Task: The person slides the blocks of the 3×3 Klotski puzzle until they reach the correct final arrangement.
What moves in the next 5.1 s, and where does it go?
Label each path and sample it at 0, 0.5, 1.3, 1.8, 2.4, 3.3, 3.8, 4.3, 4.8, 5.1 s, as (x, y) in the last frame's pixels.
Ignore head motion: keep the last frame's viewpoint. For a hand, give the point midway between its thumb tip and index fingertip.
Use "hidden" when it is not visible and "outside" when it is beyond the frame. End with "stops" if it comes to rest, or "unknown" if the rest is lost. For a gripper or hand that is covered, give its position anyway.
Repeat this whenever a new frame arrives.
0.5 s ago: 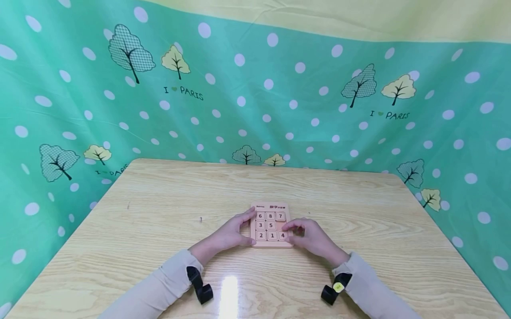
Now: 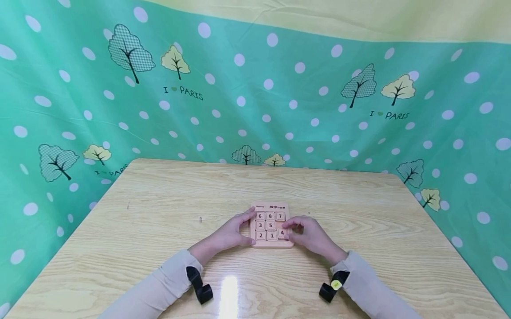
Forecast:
right hand: (281, 235) (280, 229) (268, 235) (262, 236) (262, 237) (269, 238) (274, 238) (268, 239) (257, 237) (254, 237)

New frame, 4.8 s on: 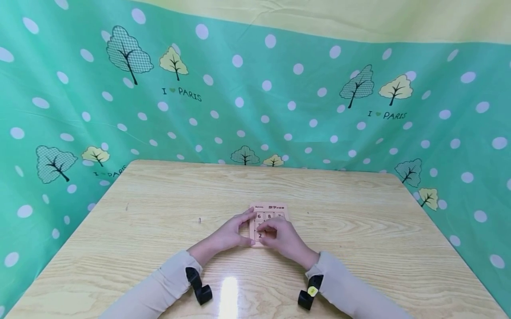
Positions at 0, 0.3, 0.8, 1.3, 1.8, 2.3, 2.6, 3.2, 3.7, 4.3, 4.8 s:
wooden number 2 tile: (260, 236) (260, 236) (260, 236) (264, 236) (271, 236) stops
wooden number 3 tile: (258, 225) (258, 225) (258, 225) (258, 225) (258, 225) (258, 225) (258, 225) (260, 225) (260, 225) (260, 231) (260, 236)
right hand: (256, 237) (253, 237) (253, 239) (256, 239) (263, 239) (262, 235) (260, 229) (258, 227) (257, 227) (259, 234) (260, 238)

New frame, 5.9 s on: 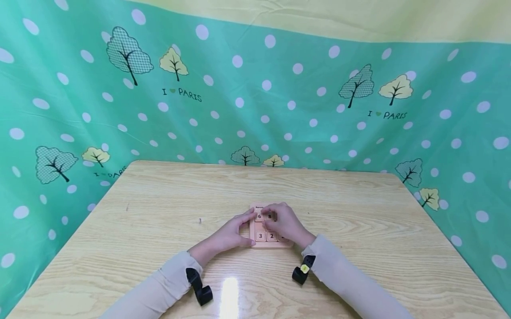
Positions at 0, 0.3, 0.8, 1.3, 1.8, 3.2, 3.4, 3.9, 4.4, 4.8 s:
wooden number 8 tile: (270, 216) (270, 216) (270, 216) (269, 216) (269, 216) (267, 217) (265, 217) (259, 216) stops
right hand: (259, 219) (258, 219) (259, 223) (260, 227) (269, 219) (268, 218) (265, 218) (260, 218) (267, 218) (279, 216)

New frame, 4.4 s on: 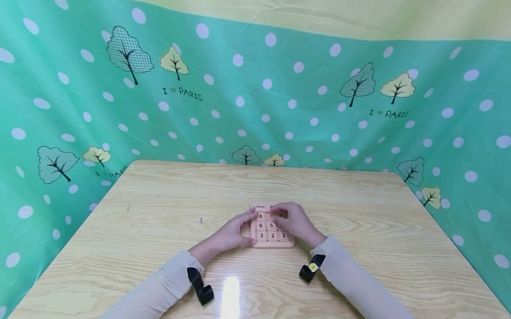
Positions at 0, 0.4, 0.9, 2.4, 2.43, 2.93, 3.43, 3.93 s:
right hand: (268, 217) (280, 216) (282, 217) (274, 219) (275, 220) (282, 225) stops

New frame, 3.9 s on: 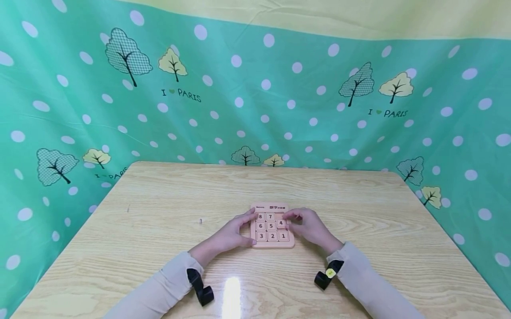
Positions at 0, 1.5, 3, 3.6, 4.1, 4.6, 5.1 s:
right hand: (282, 224) (281, 233) (280, 229) (278, 229) (270, 236) (264, 238) (265, 239)

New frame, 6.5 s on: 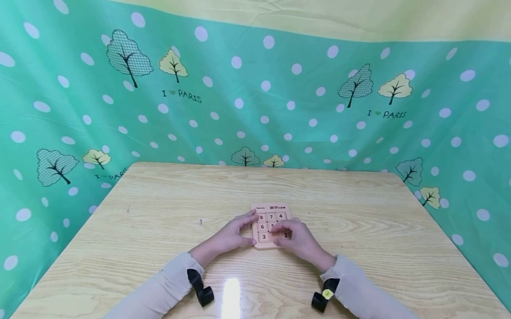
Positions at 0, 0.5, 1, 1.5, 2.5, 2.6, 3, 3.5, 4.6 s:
wooden number 6 tile: (263, 227) (263, 227) (263, 227) (263, 227) (263, 227) (263, 227) (262, 226) (263, 230) (260, 240)
right hand: (269, 238) (257, 240) (256, 240) (260, 239) (265, 236) (264, 235) (263, 230) stops

